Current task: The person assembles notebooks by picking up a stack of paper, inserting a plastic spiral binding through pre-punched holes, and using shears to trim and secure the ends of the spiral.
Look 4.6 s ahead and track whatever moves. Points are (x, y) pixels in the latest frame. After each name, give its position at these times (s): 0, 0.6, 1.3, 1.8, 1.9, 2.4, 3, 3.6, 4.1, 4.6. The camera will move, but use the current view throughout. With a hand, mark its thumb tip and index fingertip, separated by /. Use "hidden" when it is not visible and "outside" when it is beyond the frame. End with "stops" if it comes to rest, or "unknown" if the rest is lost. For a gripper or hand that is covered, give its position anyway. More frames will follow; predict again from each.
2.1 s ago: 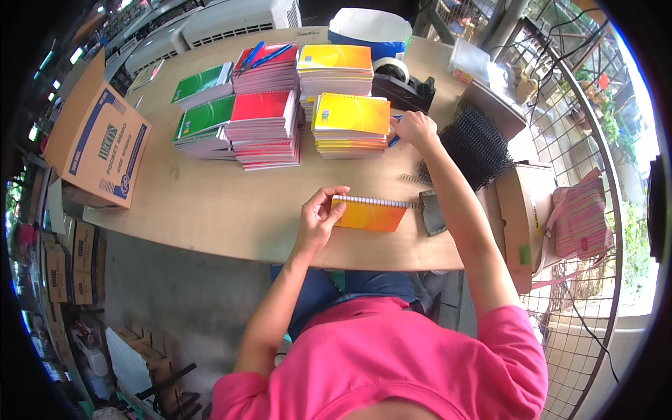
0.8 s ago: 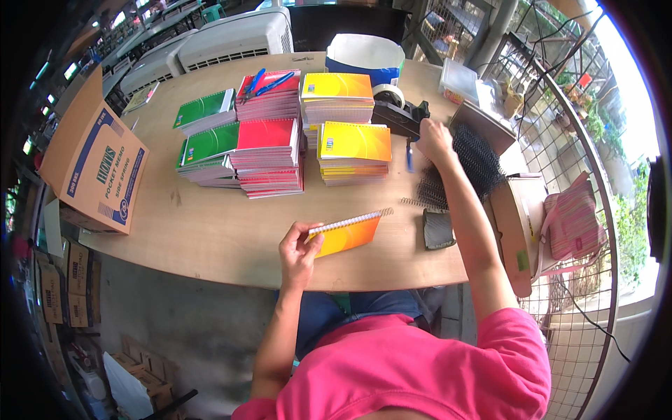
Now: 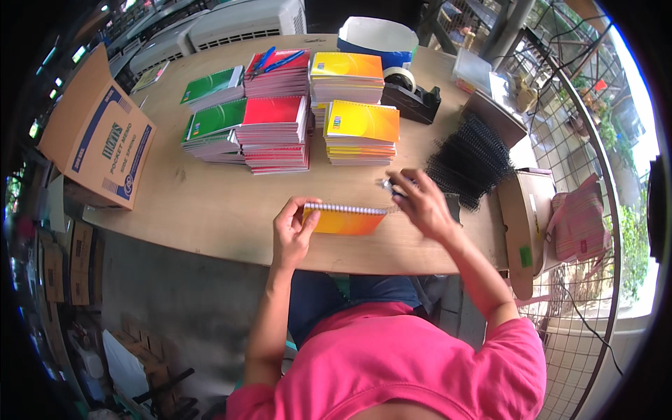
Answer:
yellow-orange notebook: (344, 219) (365, 219) (256, 223) (235, 227) stops
yellow-orange notebook: (362, 121) (362, 121) (362, 121) (362, 121) (362, 121) (353, 120) (364, 214) (370, 211) (359, 211) (349, 221)
blue-handled cutters: (396, 188) (379, 164) (424, 197) (396, 212) (404, 212) (411, 220) stops
dark curved rubber pad: (452, 207) (452, 207) (452, 207) (452, 207) (452, 207) (452, 207) (452, 207) (452, 207) (472, 193) (415, 150)
left hand: (317, 213)/(315, 204) (350, 200)/(346, 198) (240, 232)/(231, 216) (302, 163)/(287, 144) (337, 122)/(317, 111) (336, 128)/(318, 107) (351, 211)/(343, 195) (361, 209)/(353, 202) (352, 210)/(346, 204) (344, 221)/(336, 216)
right hand: (392, 202)/(390, 176) (388, 178)/(372, 166) (417, 207)/(421, 189) (395, 220)/(404, 203) (401, 223)/(410, 204) (418, 211)/(444, 176) (417, 186)/(418, 177) (411, 205)/(407, 180) (453, 210)/(484, 174) (427, 196)/(427, 169)

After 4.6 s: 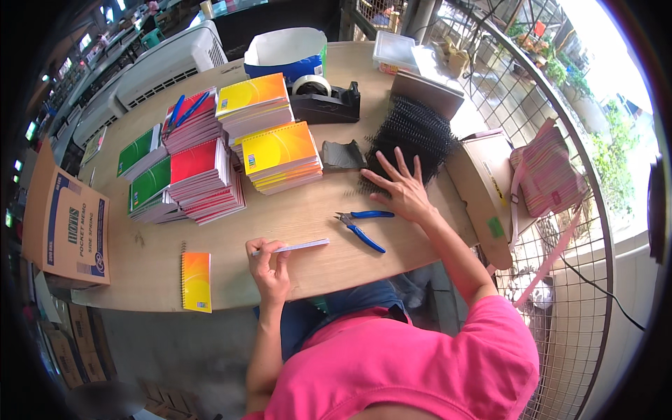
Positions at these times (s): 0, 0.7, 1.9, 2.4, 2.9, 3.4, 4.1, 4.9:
yellow-orange notebook: (296, 247) (308, 239) (314, 234) (314, 236) (319, 236) (316, 238) (319, 239) (328, 238)
dark curved rubber pad: (343, 155) (343, 155) (343, 155) (343, 155) (343, 155) (349, 164) (339, 219) (338, 211)
black spiral coil: hidden hidden (362, 220) (356, 221) (376, 224) (374, 224) (372, 244) (352, 233)
pile of black spiral coils: (410, 142) (418, 125) (413, 131) stops
left hand: (291, 248)/(282, 245) (302, 240)/(293, 237) (306, 235)/(299, 231) (309, 236)/(300, 233) (313, 235)/(306, 231) (321, 234)/(300, 228) (325, 236)/(299, 230) (323, 234)/(305, 225)
right hand: (372, 197)/(364, 170) (401, 168)/(390, 153) (355, 224)/(347, 217) (348, 229)/(344, 219) (357, 152)/(364, 140) (367, 186)/(341, 158) (364, 222)/(347, 210) (358, 219)/(342, 207)

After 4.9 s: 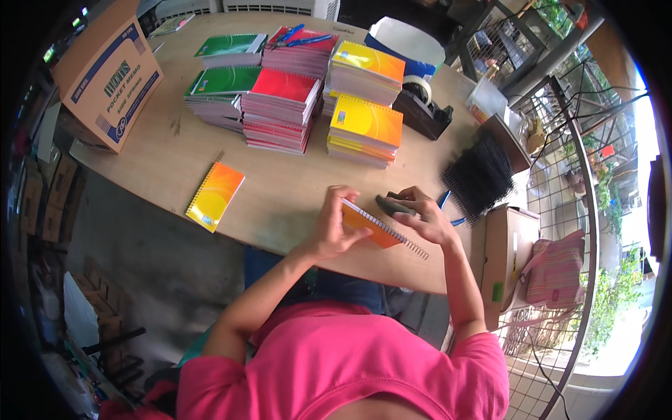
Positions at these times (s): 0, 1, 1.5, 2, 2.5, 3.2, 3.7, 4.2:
yellow-orange notebook: (370, 225) (365, 231) (364, 239) (359, 243) (222, 234) (222, 183) (224, 193) (224, 193)
blue-handled cutters: (448, 209) (441, 222) (395, 207) (391, 198) (394, 200) (419, 219) (453, 217) (453, 217)
dark curved rubber pad: (396, 206) (374, 205) (374, 205) (374, 205) (374, 205) (374, 205) (410, 208) (416, 202)
black spiral coil: (391, 232) (375, 220) (378, 227) (374, 231) (305, 213) (234, 192) (243, 198) (243, 198)
left hand: (363, 219)/(354, 201) (348, 209)/(346, 173) (351, 213)/(333, 166) (349, 215)/(331, 170) (262, 171)/(268, 166) (241, 203)/(229, 177) (269, 190)/(249, 156) (346, 108)/(329, 96)
right hand: (404, 222)/(391, 205) (446, 231)/(436, 204) (397, 213)/(390, 181) (391, 211)/(377, 191) (403, 205)/(402, 183) (426, 227)/(437, 208) (392, 227)/(410, 198) (410, 222)/(438, 189)

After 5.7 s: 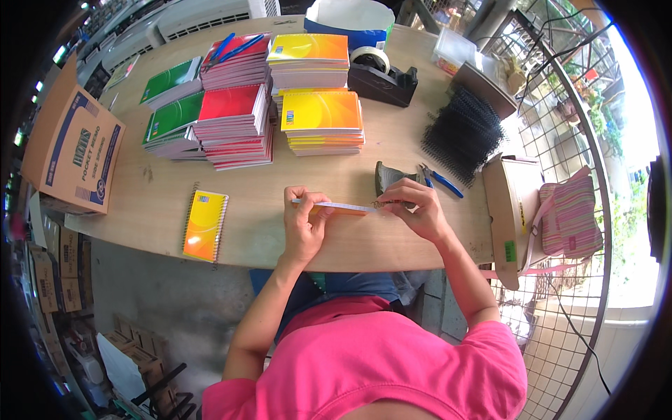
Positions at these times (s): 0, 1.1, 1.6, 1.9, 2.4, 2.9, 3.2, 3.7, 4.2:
yellow-orange notebook: (338, 209) (336, 212) (335, 212) (345, 215) (360, 215) (361, 219) (364, 219) (364, 214) (356, 213)
dark curved rubber pad: (396, 178) (396, 178) (397, 168) (401, 201) (391, 195) (391, 210) (391, 203) (391, 204) (400, 210)
black spiral coil: (393, 204) (372, 216) (395, 211) (406, 223) (407, 224) (404, 231) (399, 226) (408, 222) (416, 228)
left hand: (334, 205)/(324, 199) (333, 212)/(325, 205) (349, 215)/(319, 200) (358, 217)/(327, 199) (370, 220)/(338, 199) (375, 221)/(344, 202) (371, 220)/(346, 199) (332, 205)/(334, 200) (339, 208)/(335, 204)
right hand: (388, 206)/(383, 198) (369, 214)/(376, 197) (408, 188)/(391, 168) (408, 208)/(388, 207) (397, 204)/(389, 198) (396, 206)/(388, 198) (400, 201)/(386, 200) (411, 195)/(388, 199) (412, 199)/(396, 203)

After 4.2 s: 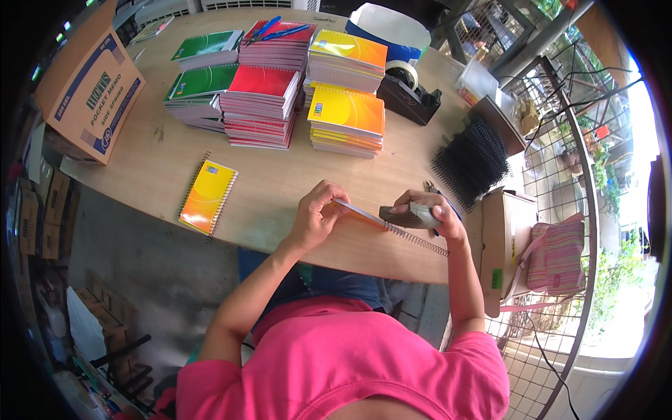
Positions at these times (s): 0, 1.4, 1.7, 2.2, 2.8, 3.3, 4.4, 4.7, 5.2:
yellow-orange notebook: (360, 214) (381, 215) (383, 216) (366, 218) (360, 233) (356, 238) (211, 192) stops
yellow-orange notebook: (346, 110) (346, 110) (346, 110) (346, 110) (346, 110) (346, 110) (346, 110) (346, 110) (344, 93)
blue-handled cutters: (437, 195) (437, 195) (437, 195) (431, 203) (363, 210) (349, 202) (426, 218) (442, 222) (442, 222)
dark curved rubber pad: (408, 216) (390, 193) (370, 193) (377, 183) (377, 183) (377, 183) (377, 183) (383, 182) (404, 183)
black spiral coil: (416, 239) (388, 211) (388, 213) (376, 209) (354, 209) (369, 224) (195, 181) stops
left hand: (346, 206)/(344, 201) (354, 205)/(351, 183) (357, 205)/(352, 181) (353, 202)/(345, 183) (356, 213)/(343, 183) (347, 211)/(328, 181) (187, 205)/(179, 198) (283, 132)/(272, 114) (321, 98)/(308, 75)
right hand: (418, 210)/(400, 213) (395, 190)/(383, 193) (386, 189)/(381, 191) (429, 210)/(446, 196) (360, 217)/(369, 191) (386, 195)/(367, 177) (424, 227)/(442, 198) (385, 202)/(397, 172) (454, 182)/(458, 175)

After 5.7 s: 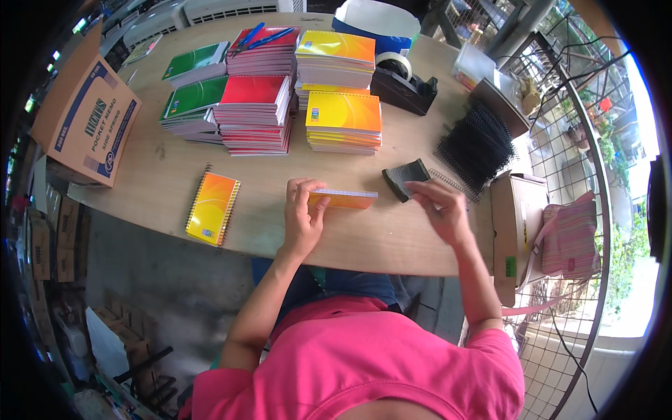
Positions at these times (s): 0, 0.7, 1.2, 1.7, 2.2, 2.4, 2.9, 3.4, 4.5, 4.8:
yellow-orange notebook: (342, 198) (346, 201) (350, 205) (355, 207) (359, 209) (360, 209) (359, 213) (367, 212) (364, 223) (362, 228)
blue-handled cutters: (446, 216) (446, 216) (446, 216) (446, 216) (446, 216) (446, 216) (446, 216) (446, 216) (380, 177) (372, 203)
dark curved rubber pad: (405, 178) (405, 178) (405, 178) (403, 202) (411, 198) (403, 202) (397, 187) (379, 196) (365, 192) (365, 192)
black spiral coil: (425, 197) (396, 204) (390, 207) (406, 218) (405, 219) (398, 221) (398, 221) (386, 218) (374, 208) (373, 213)
left hand: (328, 196)/(324, 183) (334, 197)/(330, 191) (339, 201)/(335, 195) (364, 209)/(339, 191) (369, 211)/(343, 191) (373, 212)/(345, 191) (363, 205)/(343, 182) (345, 199)/(340, 183) (346, 204)/(324, 165) (348, 206)/(328, 170)
right hand: (420, 195)/(413, 181) (392, 207)/(389, 200) (381, 215)/(383, 201) (413, 203)/(400, 197) (416, 205)/(396, 203) (412, 203)/(392, 197) (407, 195)/(391, 194) (388, 194)/(381, 195) (386, 193)/(369, 171) (381, 209)/(376, 187)

